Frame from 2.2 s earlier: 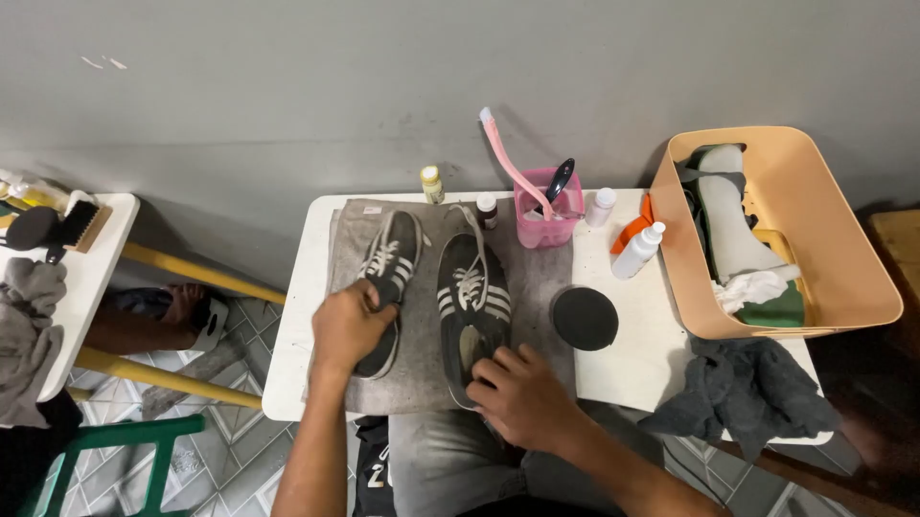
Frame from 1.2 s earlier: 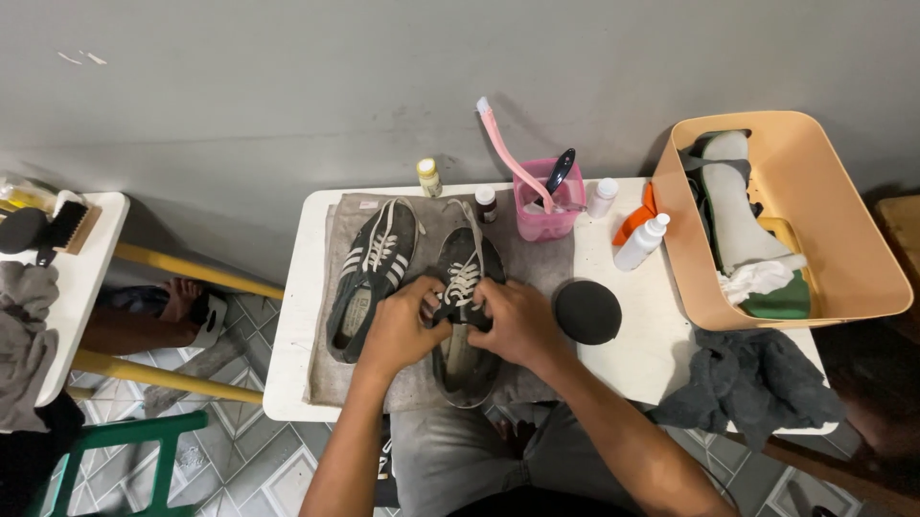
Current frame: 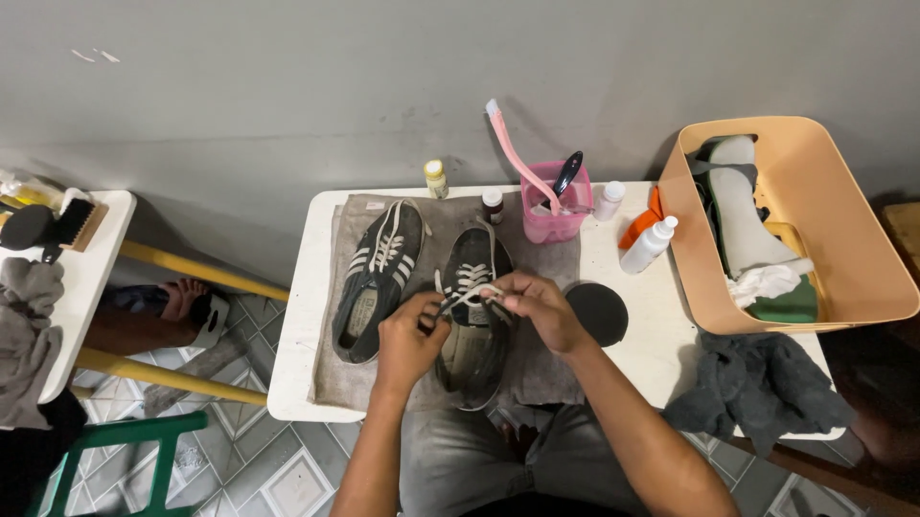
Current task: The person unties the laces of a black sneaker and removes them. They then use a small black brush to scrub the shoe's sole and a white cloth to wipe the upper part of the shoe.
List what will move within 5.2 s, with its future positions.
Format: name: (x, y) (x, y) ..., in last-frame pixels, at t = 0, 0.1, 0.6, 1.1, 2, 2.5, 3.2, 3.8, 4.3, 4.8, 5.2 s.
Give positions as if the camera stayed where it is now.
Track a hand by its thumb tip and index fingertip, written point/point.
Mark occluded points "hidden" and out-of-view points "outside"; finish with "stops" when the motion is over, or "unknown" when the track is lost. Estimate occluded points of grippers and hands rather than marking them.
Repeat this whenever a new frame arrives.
white shoelace: (471, 286) (478, 293) (498, 291) (488, 284) (446, 302) (475, 289) (489, 301) (518, 305) (495, 291) (447, 292) (445, 292)
left hand: (440, 321)/(442, 301) (443, 320)/(446, 300) (443, 318)/(446, 296) (474, 304)/(475, 299) (355, 286)/(353, 295) (472, 333)/(460, 266) (457, 318)/(464, 290) (462, 317)/(478, 292) (482, 302)/(482, 287) (307, 268)/(365, 249) (377, 298)/(317, 264)
right hand: (509, 304)/(495, 306) (519, 300)/(521, 315) (644, 285)/(614, 284) (489, 341)/(505, 302) (505, 317)/(515, 327) (492, 291)/(492, 291) (489, 279)/(489, 290) (601, 255)/(590, 273) (485, 336)/(512, 295) (510, 316)/(512, 288) (481, 297)/(480, 267)

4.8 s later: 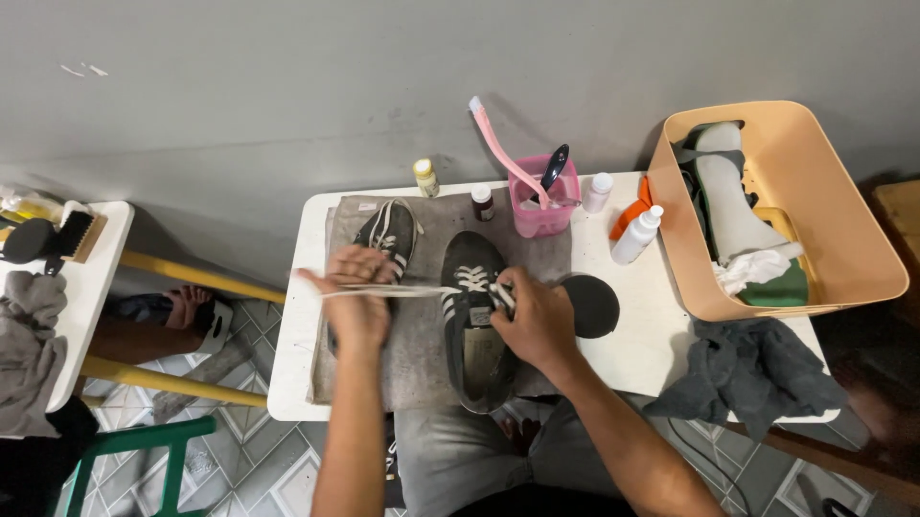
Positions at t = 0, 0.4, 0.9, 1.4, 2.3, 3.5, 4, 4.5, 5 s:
white shoelace: (438, 289) (435, 289) (456, 288) (460, 288) (494, 288) (503, 294) (518, 291) stops
left hand: (299, 270)/(356, 249) (368, 297)/(308, 266) (468, 328)/(458, 276) (444, 315)/(450, 311) (438, 320)/(441, 316) (444, 323)/(443, 321) (476, 311)/(480, 287) (482, 308)/(486, 292) (477, 299)/(482, 296)
right hand: (502, 311)/(504, 283) (472, 292)/(470, 263) (477, 300)/(483, 296) (468, 306)/(475, 289) (547, 245)/(545, 265) (615, 267)/(623, 285) (552, 287)/(565, 271) (545, 296)/(542, 277) (539, 300)/(552, 280)

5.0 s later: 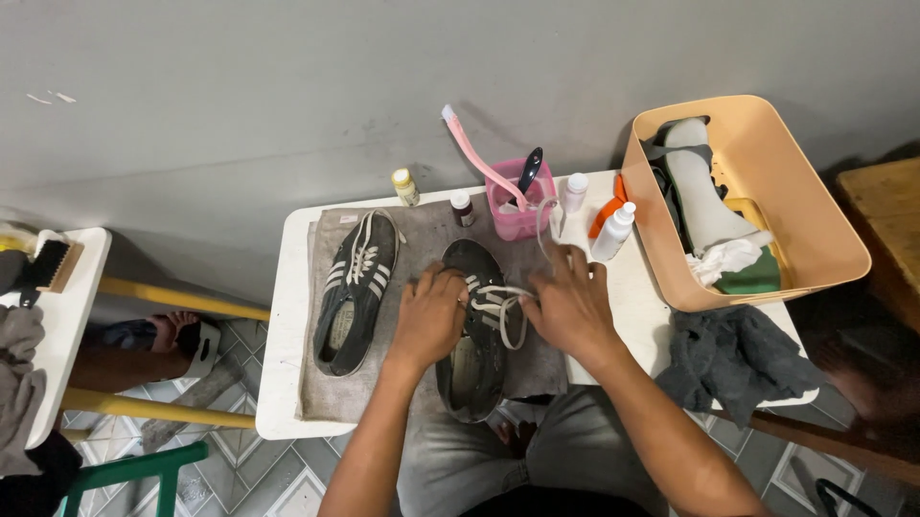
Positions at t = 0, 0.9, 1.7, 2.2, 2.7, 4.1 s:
white shoelace: (502, 297) (496, 303) (474, 288) (477, 288) (490, 289) (427, 291)
left hand: (460, 305)/(465, 301) (474, 312)/(468, 299) (449, 289)/(445, 275) (410, 260)/(415, 260) (467, 289)/(468, 283) (309, 289)/(316, 292)
right hand: (521, 303)/(532, 282) (526, 297)/(535, 283) (493, 316)/(509, 326) stops

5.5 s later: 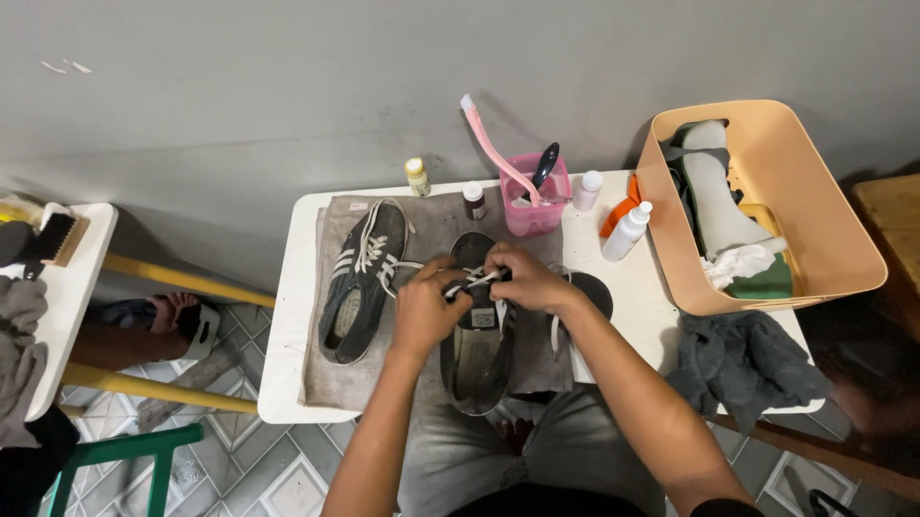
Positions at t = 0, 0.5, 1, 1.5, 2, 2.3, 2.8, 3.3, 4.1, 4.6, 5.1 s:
white shoelace: (476, 277) (502, 275) (509, 276) (525, 282) (539, 282) (539, 282) (523, 300) (498, 294) (487, 290) (436, 286) (395, 284)
left hand: (462, 295)/(466, 277) (457, 296)/(464, 272) (462, 296)/(467, 265) (473, 301)/(466, 258) (471, 298)/(481, 280) (476, 298)/(494, 282) (485, 313)/(491, 285) (457, 292)/(466, 262) (467, 294)/(473, 289) (330, 252)/(409, 272) (198, 290)/(237, 289)
right hand: (490, 295)/(497, 283) (530, 242)/(519, 260) (540, 254)/(536, 277) (617, 253)/(608, 281) (663, 275)/(651, 291) (658, 283)/(650, 294) (568, 289)/(575, 286) (502, 283)/(506, 289) (469, 344)/(505, 313) (503, 321)/(496, 298) (517, 310)/(511, 294)

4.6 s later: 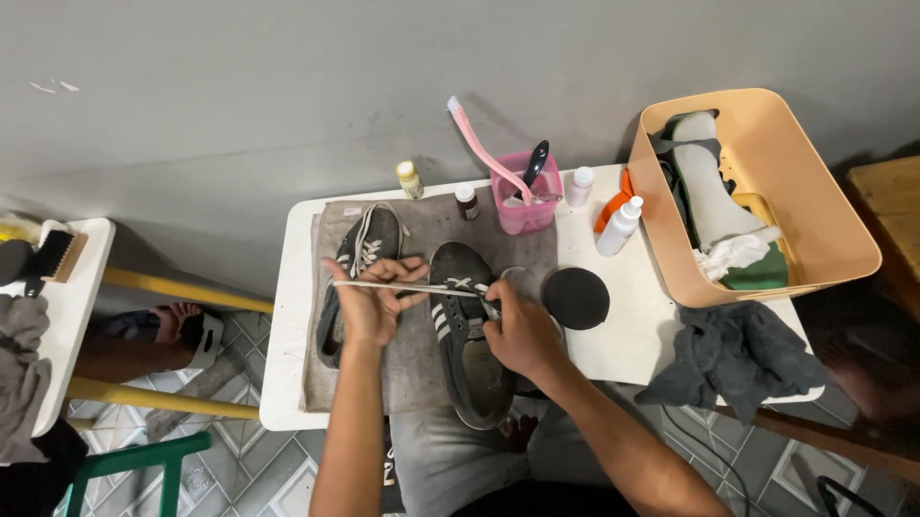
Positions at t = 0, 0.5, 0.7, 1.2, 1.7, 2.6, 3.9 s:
white shoelace: (430, 289) (390, 287) (413, 319) (443, 308) (464, 292) (467, 287) (514, 274)
left hand: (323, 259)/(403, 275) (194, 302)/(233, 299) (384, 353)/(380, 335) (499, 360)/(418, 291) (467, 343)/(426, 290) (436, 330)/(426, 291) (425, 309)/(413, 280)
right hand: (498, 320)/(490, 297) (512, 309)/(505, 293) (488, 319)/(489, 304) (456, 285)/(455, 279) (466, 279)/(472, 280) (475, 265)/(480, 278) (681, 228)/(645, 257)

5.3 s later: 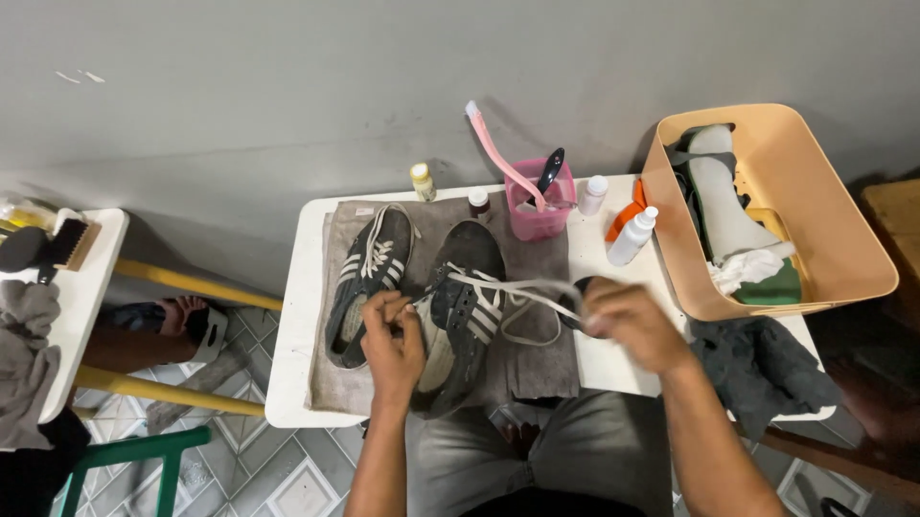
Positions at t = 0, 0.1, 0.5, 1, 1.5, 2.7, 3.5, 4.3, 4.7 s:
black sneaker with white stripes: (459, 317) (453, 315) (452, 321) (457, 334) (460, 337) (489, 325) (482, 331) stops
white shoelace: (513, 294) (516, 310) (520, 315) (522, 302) (488, 286) (507, 278) (416, 271) (444, 270) (399, 274)
left hand: (405, 310)/(396, 297) (403, 309)/(391, 296) (406, 312)/(395, 300) (451, 302)/(454, 284) (461, 285)/(462, 285) (488, 272)/(494, 264) (325, 268)/(316, 255) (418, 258)/(412, 257) (377, 300)/(356, 290)
right hand: (587, 323)/(599, 343) (591, 362)/(604, 383) (583, 302)/(573, 289) (456, 337)/(484, 339) (489, 313)/(505, 330) (509, 306)/(532, 324) (504, 305)/(522, 327) stops

